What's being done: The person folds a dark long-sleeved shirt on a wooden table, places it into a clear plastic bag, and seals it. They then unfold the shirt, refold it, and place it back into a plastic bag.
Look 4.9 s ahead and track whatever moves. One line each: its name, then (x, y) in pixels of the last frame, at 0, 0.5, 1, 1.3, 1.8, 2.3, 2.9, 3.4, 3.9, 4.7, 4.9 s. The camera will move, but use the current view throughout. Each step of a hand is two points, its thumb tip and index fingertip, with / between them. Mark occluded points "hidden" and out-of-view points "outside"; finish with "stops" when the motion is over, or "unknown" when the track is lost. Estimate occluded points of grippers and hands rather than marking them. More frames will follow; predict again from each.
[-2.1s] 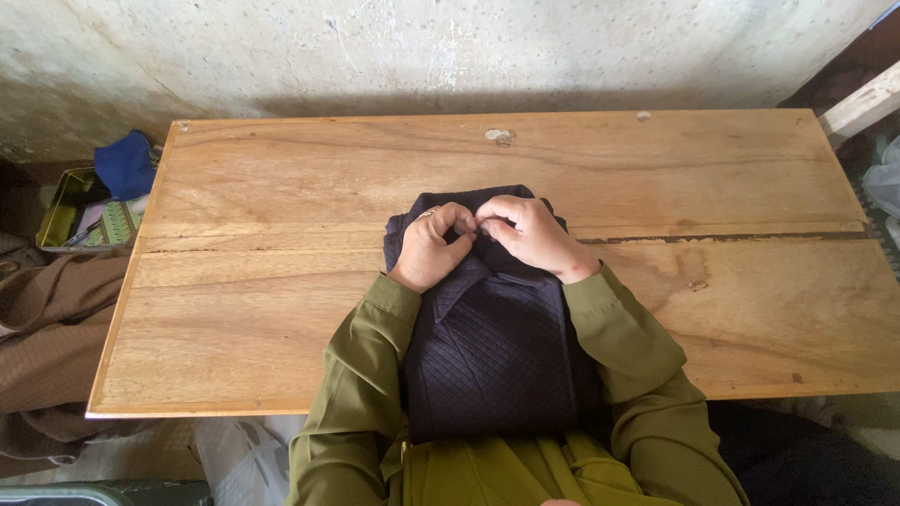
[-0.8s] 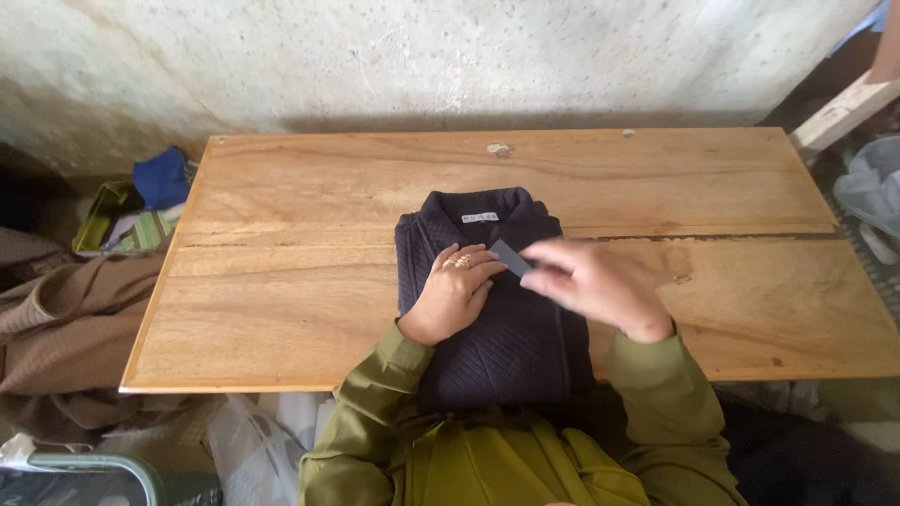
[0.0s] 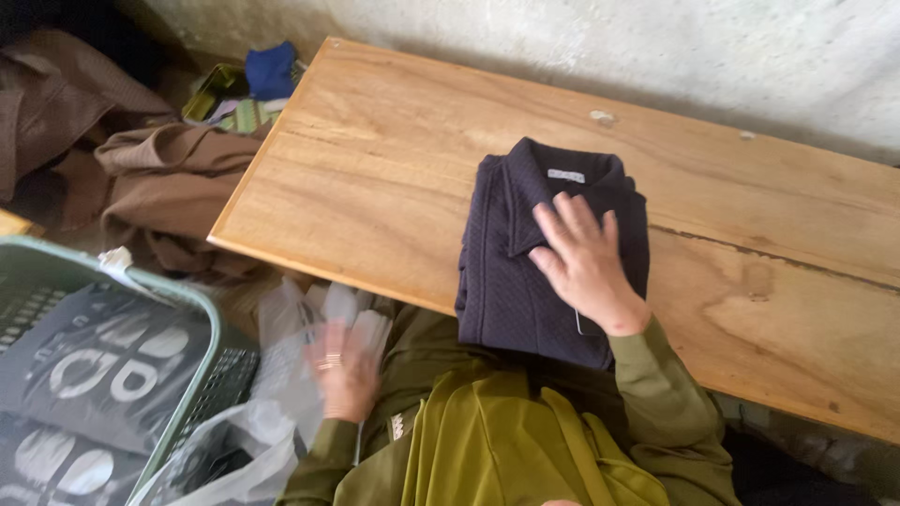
dark navy collared shirt: (554, 256) (554, 256) (554, 256) (557, 250) (613, 250) (649, 255) (713, 263) stops
translucent plastic bag with logo: hidden hidden hidden hidden hidden (323, 329) (457, 243) (470, 259) (319, 388) (495, 214) (467, 200)
left hand: (371, 351)/(359, 322) (382, 349)/(357, 325) (352, 336)/(344, 336) (327, 345)/(324, 347) (334, 317)/(318, 302) (305, 319)/(303, 323) (379, 164)/(381, 152) (346, 258)/(342, 247) (235, 330)/(229, 314) (472, 286)/(491, 257) (384, 236)/(402, 201)
right hand: (534, 256)/(540, 212) (520, 266)/(526, 222) (486, 305)/(488, 256) (481, 307)/(478, 271) (538, 289)/(537, 260) (572, 293)/(570, 265) (557, 266)/(537, 246) (558, 235)/(551, 229) (384, 399)/(351, 379) (587, 266)/(581, 250) (504, 330)/(495, 311)

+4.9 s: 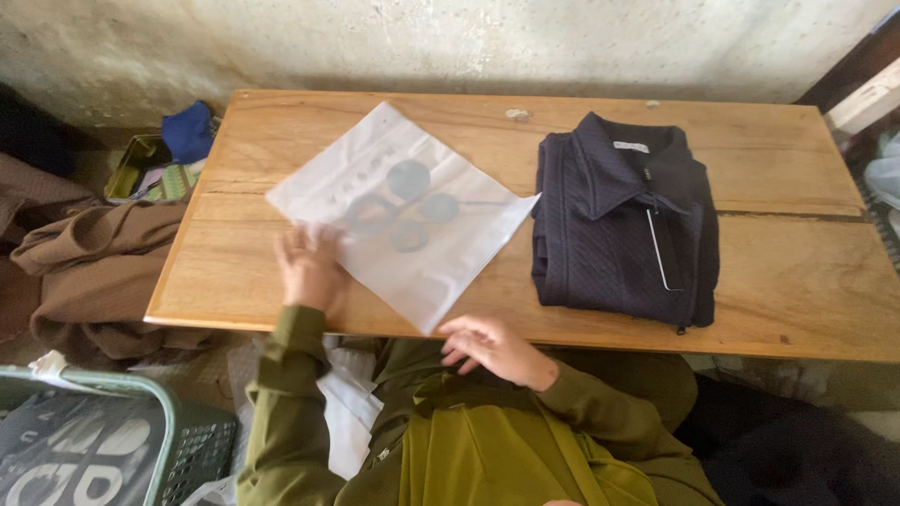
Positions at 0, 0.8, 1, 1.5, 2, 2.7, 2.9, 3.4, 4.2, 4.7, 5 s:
dark navy collared shirt: (626, 222) (626, 222) (626, 222) (626, 222) (626, 222) (626, 222) (626, 222) (626, 222) (625, 197) (556, 224) (548, 226)
translucent plastic bag with logo: (402, 211) (418, 190) (419, 192) (437, 190) (427, 192) (411, 196) (404, 196) (409, 207) stops
left hand: (327, 263)/(338, 225) (450, 268)/(448, 261) (457, 269)/(452, 264) (368, 270)/(367, 266) (375, 277)/(375, 251) (311, 276)/(317, 264) (381, 281)/(370, 258) (465, 306)/(452, 265) (578, 177)/(549, 139) (461, 230)/(479, 223) (539, 231)/(524, 187)
right hand: (458, 330)/(446, 314) (492, 259)/(484, 256) (486, 261)/(481, 258) (525, 239)/(526, 241) (391, 276)/(392, 272) (502, 233)/(505, 236) (499, 263)/(504, 261) (616, 254)/(624, 242) (685, 160)/(768, 101) (657, 229)/(627, 216) (550, 213)/(564, 174)

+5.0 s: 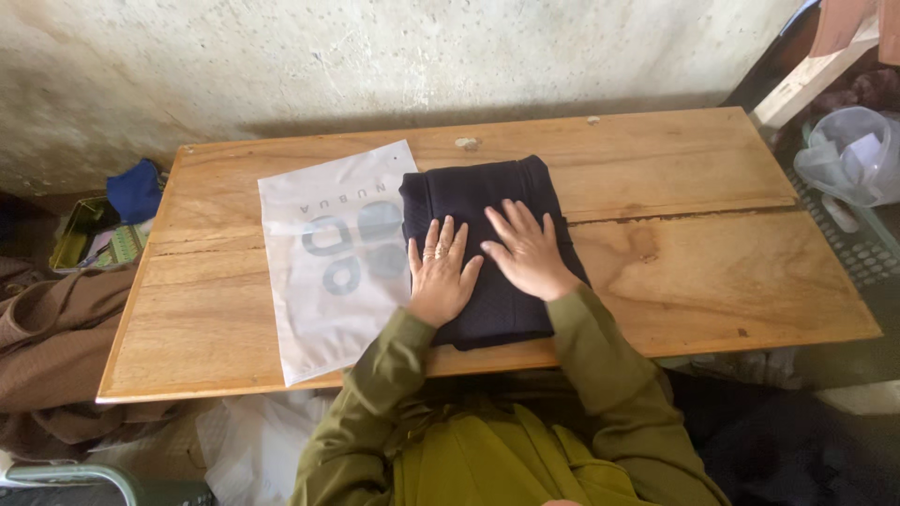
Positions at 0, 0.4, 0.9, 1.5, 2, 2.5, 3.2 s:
dark navy collared shirt: (488, 253) (492, 255) (489, 260) (507, 255) (569, 237) (576, 274) (653, 298)
left hand: (481, 258)/(459, 218) (423, 279)/(407, 271) (461, 290)/(418, 249) (517, 287)/(495, 250) (543, 331)/(530, 257) (568, 271)/(545, 215) (392, 329)/(385, 324)
right hand: (487, 241)/(494, 202) (564, 231)/(576, 229) (509, 262)/(531, 209) (524, 258)/(530, 236) (608, 262)/(591, 255) (607, 321)/(568, 305) (680, 359)/(652, 344)

